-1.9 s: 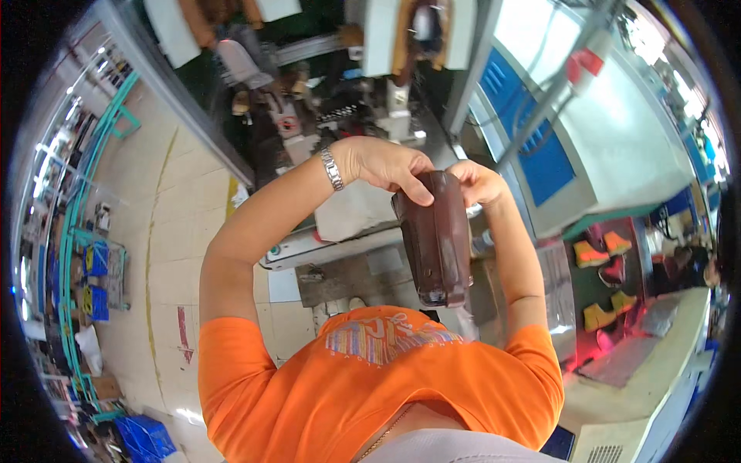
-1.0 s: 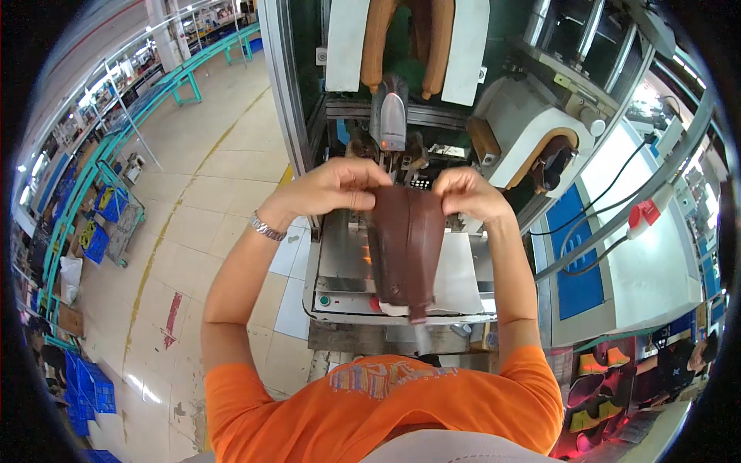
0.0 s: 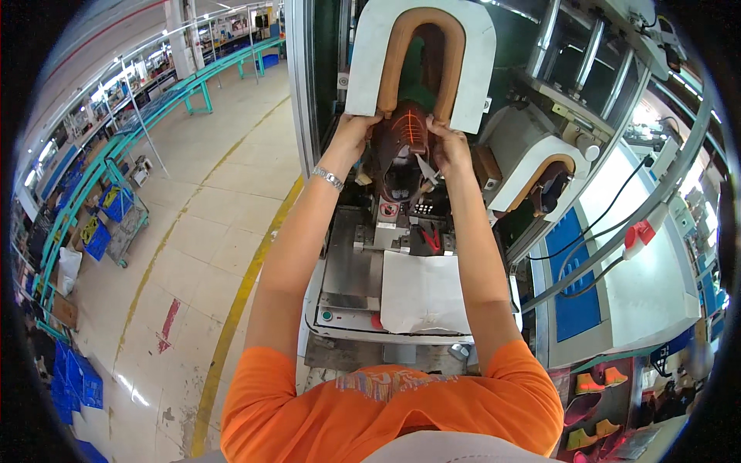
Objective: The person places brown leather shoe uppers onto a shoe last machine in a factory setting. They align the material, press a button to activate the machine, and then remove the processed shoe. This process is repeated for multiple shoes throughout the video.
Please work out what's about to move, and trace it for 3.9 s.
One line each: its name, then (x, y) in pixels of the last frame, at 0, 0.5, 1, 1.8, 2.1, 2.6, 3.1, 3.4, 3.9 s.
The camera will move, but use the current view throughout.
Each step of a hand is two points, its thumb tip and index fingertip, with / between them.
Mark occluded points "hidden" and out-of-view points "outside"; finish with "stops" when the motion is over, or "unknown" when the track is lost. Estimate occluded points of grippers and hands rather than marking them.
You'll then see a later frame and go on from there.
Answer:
left hand: (377, 115)/(375, 104) (366, 135)/(362, 126) (402, 201)/(411, 176) (405, 205)/(409, 180) (402, 216)/(409, 185) (389, 222)/(404, 187) (394, 224)/(408, 188) (361, 239)/(356, 208) (394, 206)/(403, 192)
right hand: (429, 123)/(431, 115) (434, 152)/(436, 149) (409, 198)/(396, 192) (415, 212)/(404, 207) (410, 206)/(401, 202) (401, 197)/(396, 194) (399, 200)/(394, 198) (431, 230)/(431, 220) (408, 200)/(398, 202)

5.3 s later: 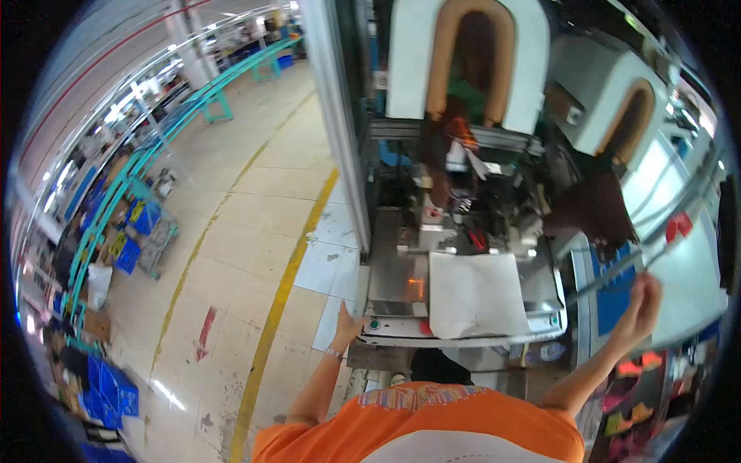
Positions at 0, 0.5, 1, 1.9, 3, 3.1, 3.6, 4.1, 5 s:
brown leather boot upper: (592, 212) (595, 212) (627, 247) (599, 409) hidden hidden hidden hidden hidden
brown leather boot upper: (616, 392) (616, 392) (616, 392) (616, 392) (616, 392) (616, 392) (622, 374) (623, 400) (455, 390)
brown leather boot upper: hidden hidden hidden (616, 404) (616, 404) (616, 404) (631, 410) (592, 456) (506, 286)
left hand: (369, 312)/(350, 297) (373, 309)/(356, 288) (501, 336)/(508, 318) (618, 389)/(613, 397) (655, 337)/(667, 324) (656, 337)/(668, 324) (622, 396)/(626, 391) (633, 387)/(635, 384) (447, 410)/(454, 383)
right hand: (633, 281)/(635, 271) (632, 248)/(637, 229) (660, 285)/(665, 271) (619, 421)/(617, 416) (648, 387)/(650, 389) (636, 399)/(639, 402) (634, 421)/(638, 419) (597, 459)/(601, 456) (527, 340)/(517, 329)

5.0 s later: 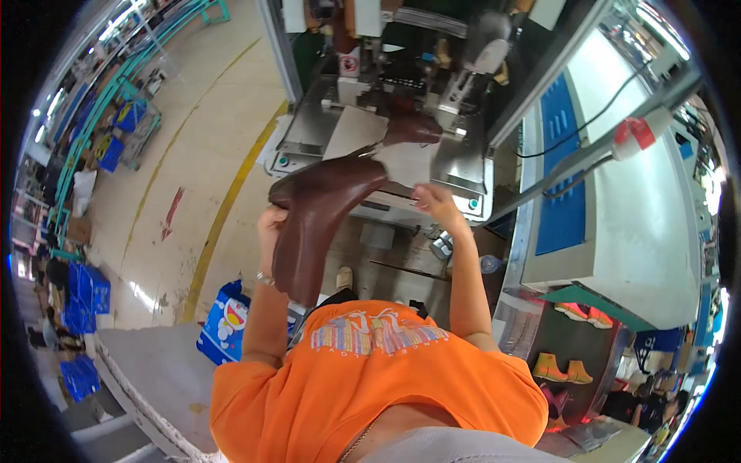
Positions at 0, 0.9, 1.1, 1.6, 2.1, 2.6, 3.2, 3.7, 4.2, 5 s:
brown leather boot upper: (318, 214) (437, 185) (454, 173) (483, 93) (479, 60) (487, 52) stops
left hand: (287, 213)/(303, 190) (438, 138)/(451, 146) (466, 128)/(468, 135) (464, 44)/(474, 38) (461, 19)/(454, 12) (490, 118)/(497, 75) (463, 120)/(487, 88) (462, 124)/(489, 92) (466, 124)/(486, 86) (447, 119)/(464, 95)
right hand: (414, 189)/(414, 183) (479, 144)/(463, 144) (497, 141)/(479, 137) (530, 71)/(524, 64) (515, 46)/(512, 45) (486, 112)/(470, 95) (474, 100)/(462, 95) (473, 103)/(462, 101) (476, 95)/(465, 90) (479, 120)/(480, 119)

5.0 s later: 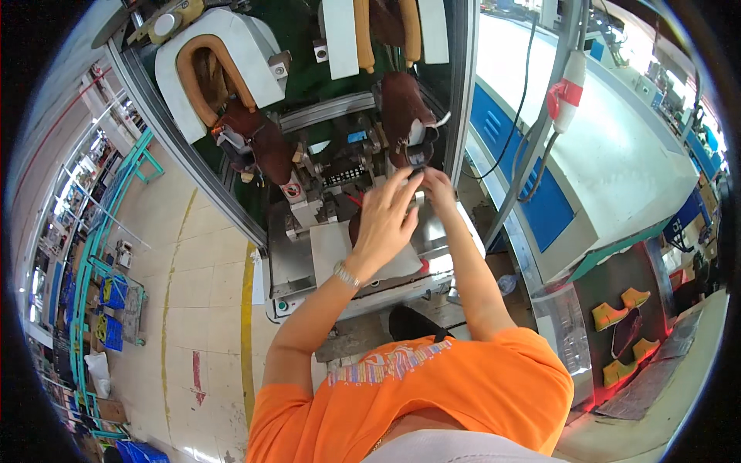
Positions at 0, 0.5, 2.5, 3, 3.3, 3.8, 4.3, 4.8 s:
brown leather boot upper: (255, 139) (255, 139) (557, 350) (551, 347) (592, 298) (594, 273) stops
brown leather boot upper: (358, 227) (358, 227) (358, 227) (358, 227) (358, 227) (358, 227) (358, 227) (379, 228)
left hand: (404, 208)/(407, 179) (262, 220)/(254, 207) (552, 341)/(556, 331) (533, 362)/(539, 346) (532, 346)/(542, 325) (512, 368)/(524, 349) (449, 367)/(449, 346) (340, 359)/(338, 340)
right hand: (426, 175)/(426, 173) (466, 253)/(482, 242) (538, 370)/(548, 361) (541, 364)/(549, 358) (590, 303)/(596, 309) (533, 333)/(536, 328) (466, 276)/(460, 269) (393, 213)/(401, 212)

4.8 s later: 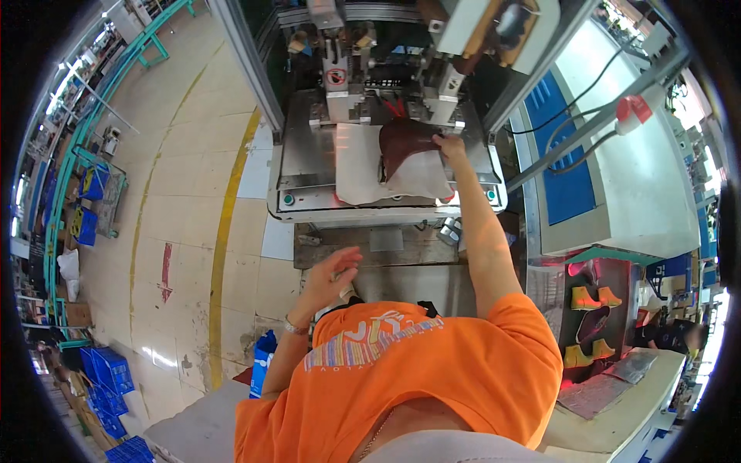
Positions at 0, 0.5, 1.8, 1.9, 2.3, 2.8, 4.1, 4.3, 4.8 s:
brown leather boot upper: (406, 144) (351, 139) (307, 15) (311, 19) (312, 14) (304, 5) (307, 15) (312, 9) (314, 4)
left hand: (350, 272)/(351, 250) (317, 117)/(339, 129) (282, 4)/(289, 4) (286, 6)/(293, 4) outside (283, 30)/(275, 13) (330, 65)/(328, 34) (324, 72)/(325, 36) (325, 74)/(324, 30)
right hand: (423, 134)/(430, 136) (407, 154)/(416, 147) outside outside outside (361, 59)/(357, 59) (365, 76)/(352, 65) (356, 72)/(347, 61) (344, 61)/(328, 58)

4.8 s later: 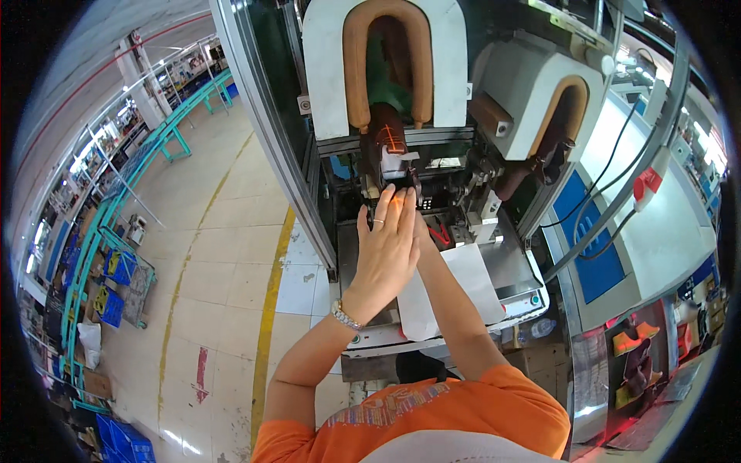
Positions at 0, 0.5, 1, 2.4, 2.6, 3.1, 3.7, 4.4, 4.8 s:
brown leather boot upper: (542, 164) (542, 164) (556, 194) (629, 365) (646, 325) (659, 312) (659, 312) hidden hidden
brown leather boot upper: (388, 148) (401, 170) stops
brown leather boot upper: (640, 377) (640, 377) (640, 377) (640, 377) (640, 377) (634, 378) (604, 431) (546, 320) (488, 286)
brown leather boot upper: (634, 360) (634, 360) (634, 360) (634, 360) (634, 360) (634, 360) (641, 353) (618, 339) (504, 359)
left hand: (416, 238)/(415, 194) (352, 335)/(332, 320) (365, 317)/(349, 296) (562, 372)/(555, 366) (530, 366)/(521, 359) (564, 374)/(567, 370) (643, 355)/(642, 353) (604, 351)/(608, 348) (493, 378)/(488, 386)
right hand: (407, 197)/(392, 195) (586, 280)/(586, 276) (598, 203)/(598, 195) (641, 352)/(644, 351) (658, 326)/(658, 334) (635, 390)/(636, 396) (601, 443)/(603, 442) (587, 348)/(587, 340) (506, 294)/(512, 269)

